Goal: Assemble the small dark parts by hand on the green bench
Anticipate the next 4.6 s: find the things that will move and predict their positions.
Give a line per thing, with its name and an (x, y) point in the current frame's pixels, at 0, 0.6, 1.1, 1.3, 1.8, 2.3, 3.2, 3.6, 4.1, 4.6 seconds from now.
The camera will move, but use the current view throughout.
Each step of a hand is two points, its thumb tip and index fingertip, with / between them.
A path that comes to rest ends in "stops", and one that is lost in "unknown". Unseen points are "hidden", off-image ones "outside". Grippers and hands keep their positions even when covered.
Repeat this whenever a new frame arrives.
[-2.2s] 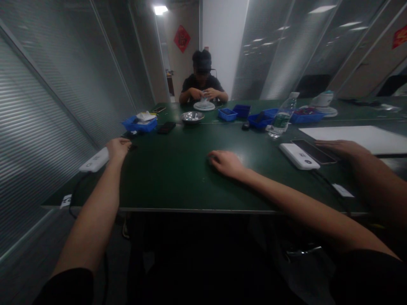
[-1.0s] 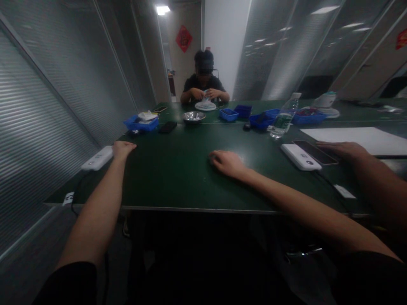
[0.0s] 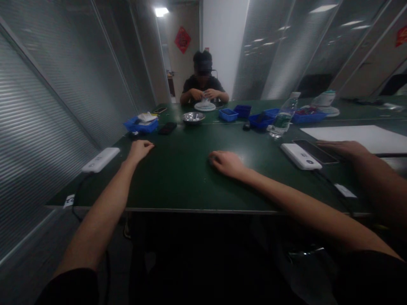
small black plastic part: (153, 147) (199, 162) (200, 162) (201, 162) (199, 162) (198, 161) (163, 146) (155, 143) (144, 146) (144, 146)
left hand: (153, 147)/(154, 146) (196, 164)/(201, 158) (198, 164)/(203, 156) (199, 165)/(204, 155) (201, 168)/(207, 155) (201, 167)/(207, 154) (161, 149)/(163, 146) (160, 148)/(159, 143) (187, 160)/(191, 156) (185, 158)/(185, 158)

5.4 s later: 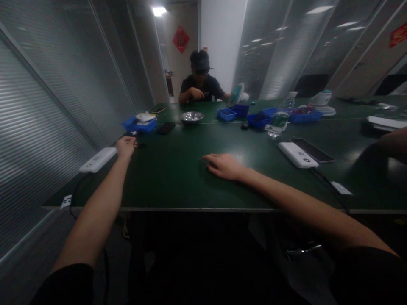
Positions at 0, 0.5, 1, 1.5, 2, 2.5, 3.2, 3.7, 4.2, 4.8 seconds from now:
left hand: (135, 140)/(135, 140) (137, 141)/(136, 140) (139, 144)/(138, 140) (138, 141)/(139, 139) (139, 143)/(139, 140) (140, 144)/(142, 144) (138, 145)/(140, 142) (139, 145)/(141, 142) (145, 145)/(144, 143) (151, 147)/(150, 143)

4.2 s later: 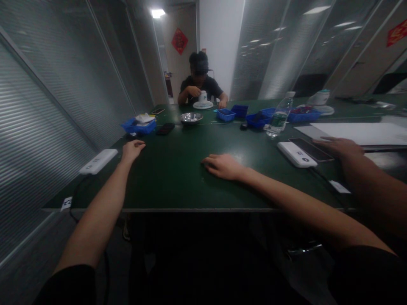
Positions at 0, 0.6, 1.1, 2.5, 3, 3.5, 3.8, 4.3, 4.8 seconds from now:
small black plastic part: (143, 147) (149, 146) (185, 158) (196, 162) (198, 162) (197, 161) (198, 161) stops
left hand: (144, 146)/(144, 145) (150, 148)/(149, 144) (185, 159)/(187, 153) (196, 163)/(198, 162) (198, 165)/(199, 163) (196, 162)/(198, 161) (196, 162)/(199, 161) (197, 162)/(199, 161) (199, 164)/(201, 161)

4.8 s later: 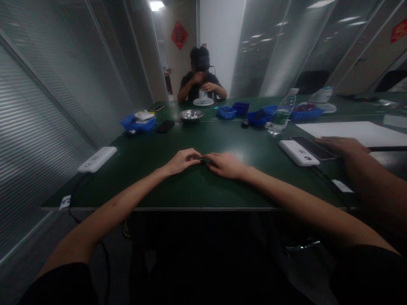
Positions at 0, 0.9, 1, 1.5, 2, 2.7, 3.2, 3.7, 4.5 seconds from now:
small black plastic part: (202, 159) (204, 161) (203, 158) (194, 149) (195, 156) hidden hidden hidden (136, 145)
left hand: (200, 162)/(201, 159) (202, 163)/(204, 156) (202, 161)/(203, 155) (192, 152)/(194, 148) (198, 162)/(202, 151) (192, 160)/(198, 152) (149, 144)/(148, 143) (142, 145)/(143, 145) unknown
right hand: (209, 167)/(203, 159) (208, 168)/(203, 156) (208, 168)/(202, 155) (209, 164)/(204, 153) (218, 154)/(216, 143) (215, 157)/(213, 150) stops

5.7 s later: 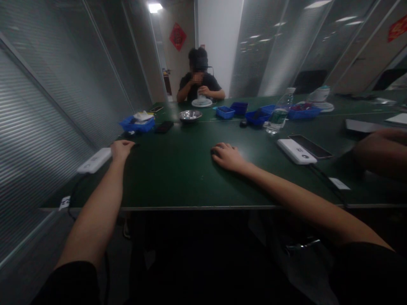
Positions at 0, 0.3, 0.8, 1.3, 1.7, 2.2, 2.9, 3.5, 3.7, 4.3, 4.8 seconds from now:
small black plastic part: (135, 146) (135, 146) (138, 144) (188, 155) (189, 157) (191, 156) (154, 144) (148, 142) stops
left hand: (134, 145)/(133, 145) (136, 146)/(135, 145) (140, 144)/(141, 143) (185, 156)/(186, 154) (188, 160)/(190, 153) (190, 157)/(196, 154) (157, 146)/(159, 144) (150, 146)/(151, 143) (150, 146)/(150, 144) (150, 147)/(148, 145) (149, 146)/(147, 146)
right hand: (213, 156)/(211, 150) (213, 157)/(212, 150) (217, 154)/(214, 146) (213, 159)/(206, 147) (209, 163)/(199, 153) (210, 162)/(202, 152) stops

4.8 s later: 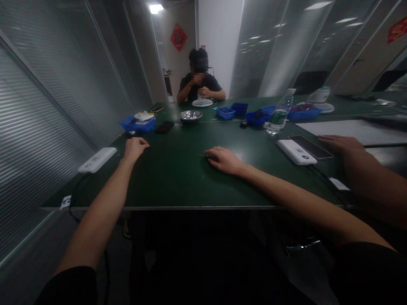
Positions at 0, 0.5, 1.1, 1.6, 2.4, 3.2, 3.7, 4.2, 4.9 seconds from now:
small black plastic part: (147, 145) (148, 143) (170, 148) (191, 158) (194, 160) (191, 159) (167, 150) (146, 148) (142, 148)
left hand: (149, 146)/(148, 146) (149, 148)/(150, 144) (170, 152)/(172, 141) (191, 162)/(196, 151) (194, 165)/(199, 149) (190, 162)/(196, 150) (167, 152)/(171, 143) (148, 151)/(150, 148) (144, 149)/(142, 148)

